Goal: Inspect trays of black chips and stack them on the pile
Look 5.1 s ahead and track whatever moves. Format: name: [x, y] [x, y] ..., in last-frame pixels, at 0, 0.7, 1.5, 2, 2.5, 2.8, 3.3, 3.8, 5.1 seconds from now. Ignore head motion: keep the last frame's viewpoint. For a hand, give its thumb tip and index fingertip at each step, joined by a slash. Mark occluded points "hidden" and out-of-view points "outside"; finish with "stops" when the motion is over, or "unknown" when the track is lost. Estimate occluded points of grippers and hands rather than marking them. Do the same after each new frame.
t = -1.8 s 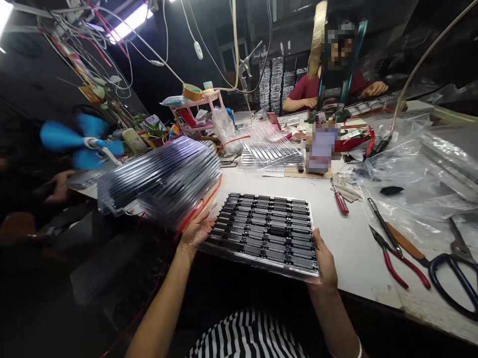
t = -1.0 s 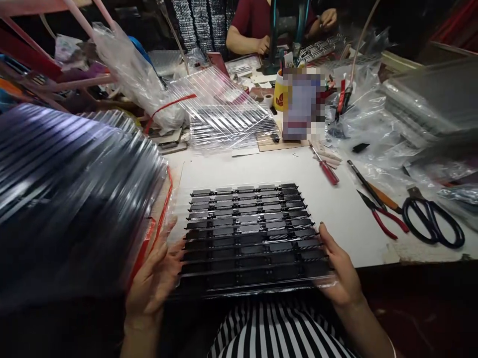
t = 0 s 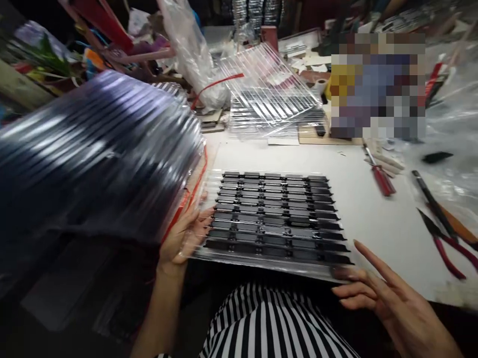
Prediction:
clear tray of black chips: [267, 219] [266, 211] [270, 238] [274, 213] [269, 207] [269, 204] stops
left hand: [201, 212]/[206, 194] [202, 207]/[209, 189] [179, 234]/[193, 213] [197, 236]/[200, 203] [189, 226]/[194, 200] [192, 223]/[194, 201] [198, 229]/[196, 197] [199, 227]/[197, 198] [201, 224]/[200, 201]
right hand: [368, 277]/[358, 246] [364, 265]/[361, 233] [377, 311]/[363, 272] [358, 236]/[341, 223] [347, 231]/[340, 213] [345, 232]/[337, 210] [349, 230]/[335, 215] [352, 230]/[337, 217] [346, 232]/[338, 213]

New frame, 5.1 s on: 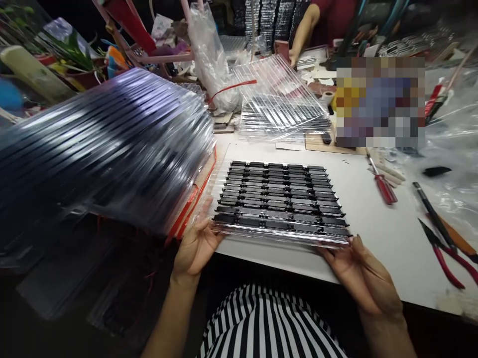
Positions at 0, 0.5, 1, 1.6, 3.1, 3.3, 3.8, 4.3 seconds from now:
clear tray of black chips: [278, 201] [277, 196] [277, 197] [275, 202] [283, 199] [283, 202] [270, 229] [267, 242]
left hand: [210, 218]/[209, 196] [201, 210]/[216, 198] [202, 212]/[218, 198] [204, 212]/[217, 200] [208, 212]/[215, 209] [207, 211]/[216, 209] [202, 223]/[203, 209] [225, 254]/[215, 223]
right hand: [350, 233]/[343, 215] [356, 233]/[332, 226] [357, 234]/[336, 224] [353, 236]/[338, 238] [374, 237]/[343, 238] [374, 239]/[348, 241] [303, 314]/[287, 320] [332, 245]/[320, 231]

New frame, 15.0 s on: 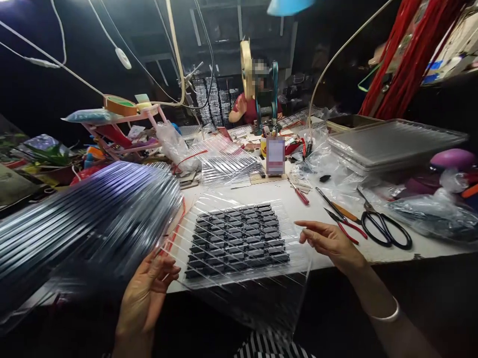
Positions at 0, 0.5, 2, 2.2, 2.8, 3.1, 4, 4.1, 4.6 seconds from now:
empty clear ribbed plastic tray: [240, 251] [229, 254] [247, 221] [247, 219] [234, 200] [245, 239] [243, 235] [244, 234] [247, 234]
left hand: [168, 259]/[164, 248] [157, 268]/[153, 259] [212, 260]/[215, 240] [211, 253]/[212, 237] [127, 231]/[170, 220] [178, 251]/[183, 248] [205, 234]/[202, 221] [204, 234]/[202, 222] [213, 238]/[207, 223]
right hand: [304, 232]/[295, 223] [284, 227]/[279, 220] [293, 245]/[291, 229] [291, 247]/[289, 230] [286, 195]/[279, 195] [271, 202]/[270, 202] [283, 219]/[278, 210] [283, 221]/[278, 210] [280, 224]/[276, 214]

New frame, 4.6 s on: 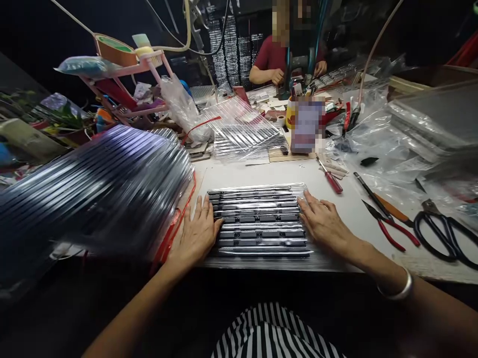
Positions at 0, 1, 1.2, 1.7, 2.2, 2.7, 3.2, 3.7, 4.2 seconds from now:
clear tray of black chips: [260, 222] [260, 222] [260, 222] [260, 222] [260, 222] [257, 227] [253, 228] [257, 250] [247, 231]
empty clear ribbed plastic tray: [260, 220] [259, 220] [257, 220] [257, 225] [258, 226] [257, 227] [255, 228] [260, 249] [250, 230]
left hand: [222, 219]/[216, 202] [267, 210]/[256, 186] [267, 202]/[257, 184] [205, 225]/[206, 209] [210, 230]/[208, 211] [211, 232]/[208, 214] [204, 228]/[204, 214] [190, 263]/[203, 241] [166, 222]/[177, 219]
right hand: [301, 214]/[296, 200] [295, 221]/[289, 202] [293, 224]/[285, 205] [314, 223]/[302, 207] [303, 227]/[295, 210] [308, 238]/[300, 217] [310, 235]/[301, 213] [342, 253]/[316, 230] [352, 234]/[333, 214]

